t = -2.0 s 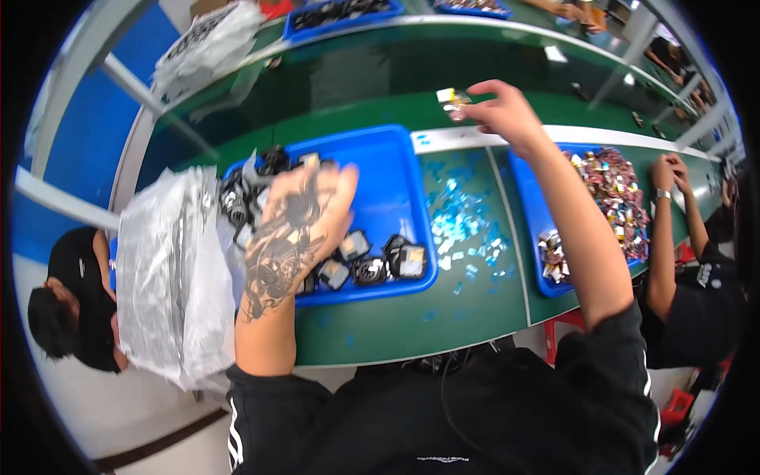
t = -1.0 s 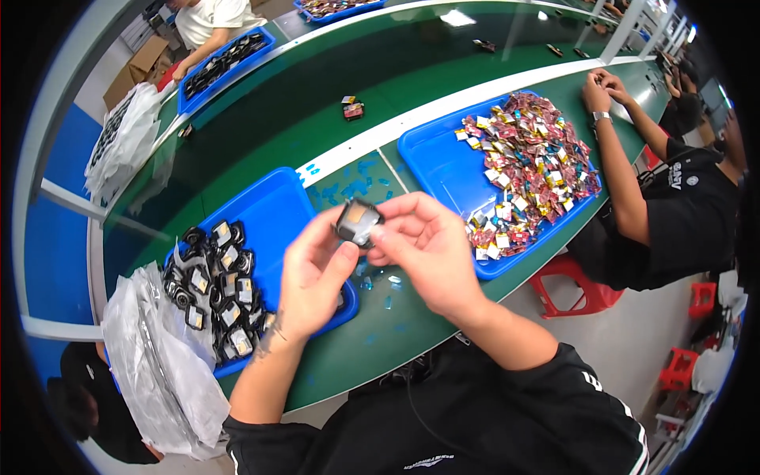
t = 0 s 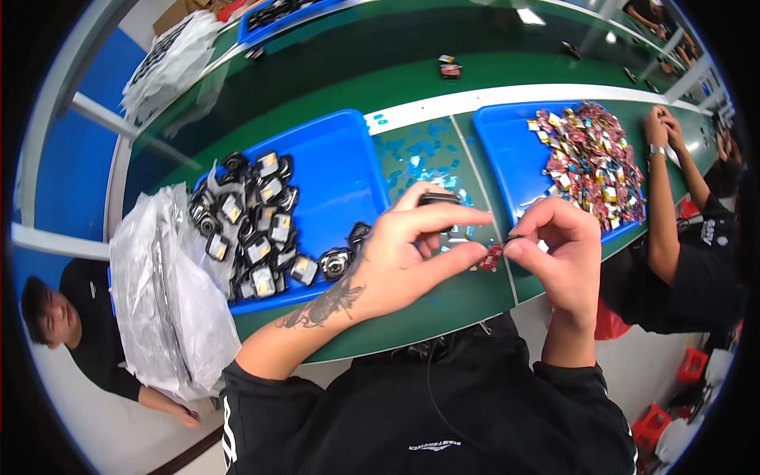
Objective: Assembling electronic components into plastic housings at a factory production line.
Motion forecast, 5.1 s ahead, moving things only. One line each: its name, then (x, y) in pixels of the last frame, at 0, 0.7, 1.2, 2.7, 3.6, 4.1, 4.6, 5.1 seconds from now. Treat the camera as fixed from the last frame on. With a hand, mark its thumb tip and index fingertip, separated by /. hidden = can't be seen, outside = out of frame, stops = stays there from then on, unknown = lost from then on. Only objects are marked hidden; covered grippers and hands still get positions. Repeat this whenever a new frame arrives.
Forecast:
black plastic housing: (438, 199) (420, 200) (405, 207) (442, 183) (424, 167) (444, 196) stops
red circuit board with battery: (489, 256) (469, 237) (446, 231) (443, 218) (440, 201) (457, 219) (452, 216) (445, 213)
left hand: (466, 259)/(479, 222) (456, 240)/(457, 228) (446, 220)/(455, 207) (430, 212)/(440, 168) (409, 185)/(405, 139) (436, 229)/(447, 208) (452, 232)/(459, 205) (444, 221)/(454, 184)
right hand: (503, 246)/(517, 236) (472, 205)/(469, 212) (461, 211)/(456, 192) (447, 204)/(450, 194) (456, 213)/(465, 185) (471, 205)/(474, 206) (462, 218)/(471, 190) (454, 218)/(478, 196)

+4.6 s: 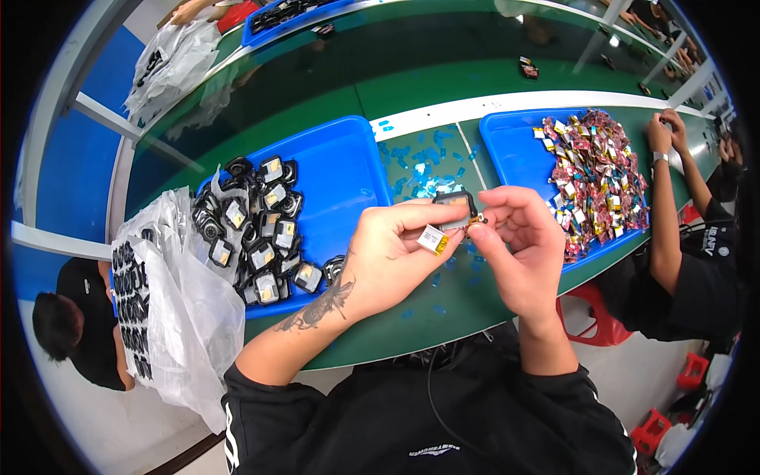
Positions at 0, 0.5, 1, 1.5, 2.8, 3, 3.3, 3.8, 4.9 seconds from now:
black plastic housing: (455, 208) (456, 206) (436, 206) (419, 108) (482, 76) stops
red circuit board with battery: (461, 226) (454, 222) (427, 223) (425, 129) (478, 77) stops
black plastic housing: hidden hidden hidden hidden (420, 199) (454, 201) (435, 213) (430, 220) (428, 213)
red circuit board with battery: hidden hidden hidden hidden hidden hidden hidden (533, 222) (474, 225)
left hand: (460, 241)/(467, 213) (452, 230)/(463, 192) (452, 225)/(441, 172) (407, 175)/(404, 128) (417, 213)/(421, 186) (443, 216)/(446, 196) (429, 205)/(436, 208) (455, 223)/(471, 209) (463, 230)/(461, 225)
right hand: (471, 227)/(480, 199) (462, 227)/(487, 205) (461, 219)/(485, 182) (458, 107)/(459, 79) (422, 212)/(424, 206) (443, 216)/(441, 213) (550, 219)/(556, 213) (557, 229)/(565, 223) (510, 214)/(502, 201)

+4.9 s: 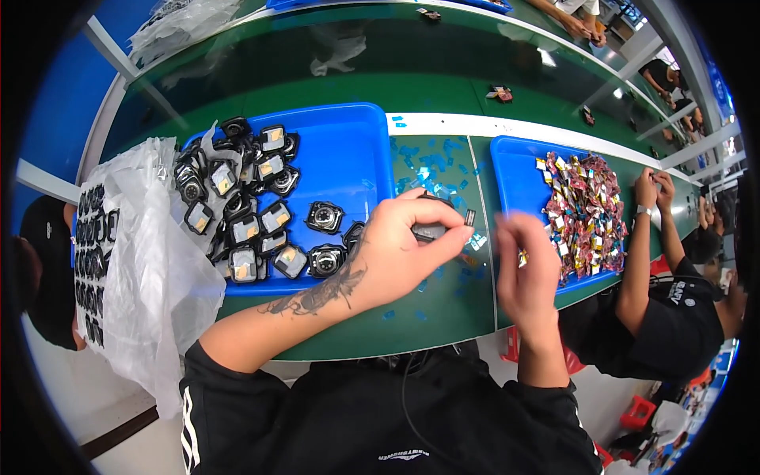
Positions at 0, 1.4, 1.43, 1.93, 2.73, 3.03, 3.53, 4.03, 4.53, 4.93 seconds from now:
black plastic housing: (432, 218) (466, 217) (466, 218) (472, 224) (469, 227) (472, 244) (470, 243) (461, 238) (443, 101) (447, 94)
red circuit board with battery: (475, 239) (466, 257) (467, 257) (477, 260) (485, 255) (490, 257) (476, 254) (467, 247) (436, 105) (443, 94)
left hand: (464, 242)/(462, 236) (450, 247)/(465, 193) (449, 246)/(466, 192) (441, 245)/(467, 193) (448, 253)/(476, 237) (464, 265)/(475, 255) (462, 263)/(479, 224) (454, 252)/(478, 218) (314, 207)/(326, 178) (329, 224)/(344, 191)
right hand: (506, 235)/(502, 221) (460, 237)/(468, 229) (460, 237)/(467, 229) (462, 230)/(488, 234) (491, 248)/(493, 244) (495, 252)/(499, 245) (477, 253)/(503, 221) (462, 248)/(490, 209) (451, 107)/(459, 89) (453, 94)/(464, 83)

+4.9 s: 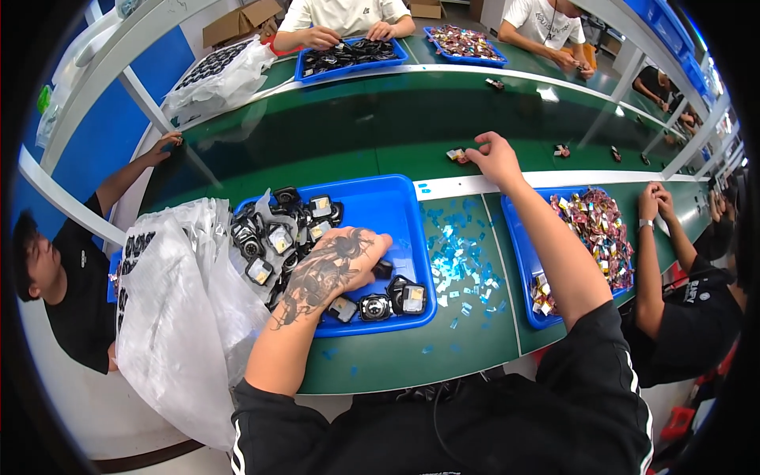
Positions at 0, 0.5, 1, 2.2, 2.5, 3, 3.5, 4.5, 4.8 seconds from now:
black plastic housing: (461, 156) (504, 163) stops
red circuit board with battery: (457, 156) (499, 162) stops
black plastic housing: hidden (460, 242) (451, 264) (457, 240) (452, 251) (468, 257) (468, 266) (467, 274) (465, 274)
red circuit board with battery: hidden hidden hidden (499, 277) (480, 270) (487, 281) (496, 285) (492, 280) (491, 296)
left hand: (372, 275)/(383, 247) (442, 240)/(454, 213) (455, 270)/(458, 254) (475, 264)/(486, 252) (482, 266)/(482, 269) (486, 295)/(493, 271) (486, 291)/(485, 281) (489, 289)/(486, 289) (480, 284)/(485, 276)
right hand: (465, 155)/(474, 143) (466, 243)/(450, 249) (467, 260)/(474, 255) (512, 250)/(501, 253) (499, 261)/(487, 252) (503, 281)/(513, 269) (498, 278)/(506, 271) (495, 281)/(492, 266) (505, 279)/(500, 270)

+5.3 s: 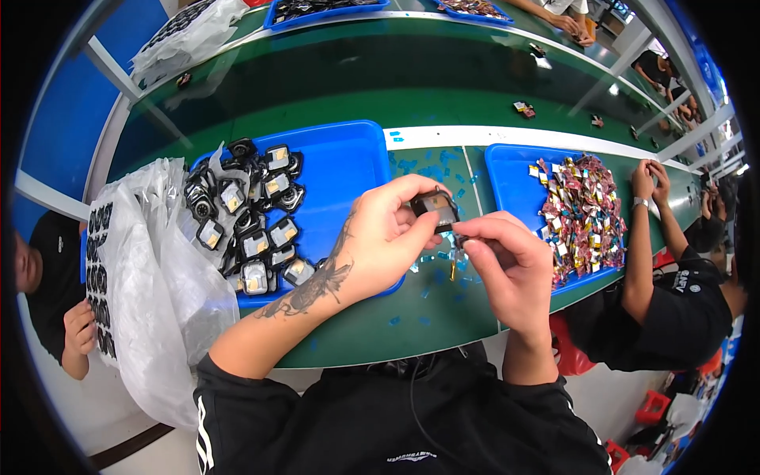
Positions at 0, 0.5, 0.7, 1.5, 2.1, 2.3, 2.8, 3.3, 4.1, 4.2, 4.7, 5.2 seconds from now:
black plastic housing: (436, 210) (462, 215) (465, 210) (470, 214) (470, 214) (469, 215) (469, 208) (461, 203) (456, 224) (462, 219) (461, 227) (461, 198)
red circuit board with battery: (456, 249) (456, 250) (458, 246) (458, 252) (459, 253) (459, 255) (474, 241) (473, 240) (468, 244) (475, 237) (463, 241) (461, 216)
left hand: (437, 217)/(442, 188) (455, 237)/(462, 199) (453, 236)/(459, 193) (447, 235)/(463, 198) (449, 239)/(464, 198) (449, 238)/(465, 201) (446, 223)/(459, 189) (446, 233)/(472, 205) (449, 244)/(458, 236) (453, 246)/(468, 225) (451, 249)/(472, 208) (448, 225)/(452, 161)
right hand: (468, 242)/(465, 223) (466, 237)/(473, 226) (469, 236)/(478, 225) (472, 237)/(476, 225) (471, 230)/(477, 226) (471, 234)/(480, 231) (484, 229)/(511, 195) (487, 238)/(490, 225) (474, 241)/(483, 226) (472, 241)/(489, 225) (466, 240)/(494, 228) (458, 216)/(467, 179)

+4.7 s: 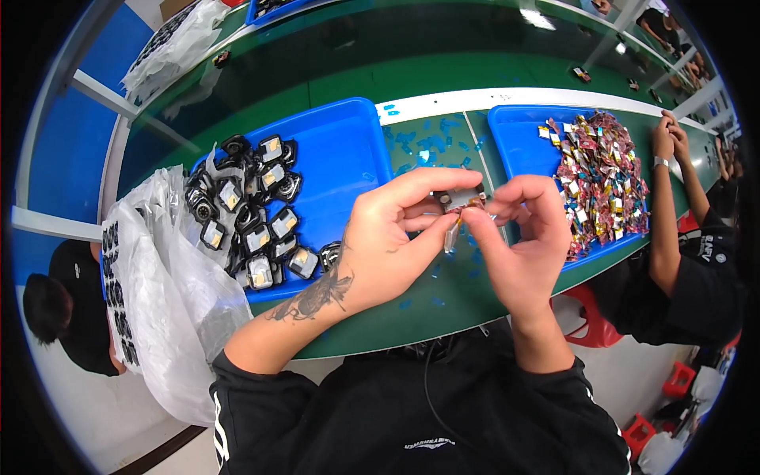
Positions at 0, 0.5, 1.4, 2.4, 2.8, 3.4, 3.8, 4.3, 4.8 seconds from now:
black plastic housing: (461, 198) (454, 168) (492, 60) stops
red circuit board with battery: (464, 214) (456, 188) (488, 59) stops
black plastic housing: hidden hidden (383, 143) (435, 187) (427, 190) (432, 203) (448, 190) (439, 187) (440, 188)
red circuit board with battery: hidden hidden hidden hidden hidden (542, 218) (485, 228) (477, 219) (480, 232)
left hand: (451, 224)/(471, 177) (446, 197)/(442, 127) (369, 173)/(368, 161) (438, 192)/(434, 177) (431, 184)/(444, 174) (444, 204)/(452, 178) (485, 253)/(483, 224) (471, 230)/(472, 214) (469, 230)/(467, 214)
right hand: (469, 213)/(498, 197) (457, 187)/(464, 146) (408, 119)/(398, 129) (582, 181)/(590, 174) (584, 188)/(587, 181) (545, 204)/(551, 197) (489, 226)/(489, 218) (476, 209)/(488, 195) (494, 196)/(492, 199)

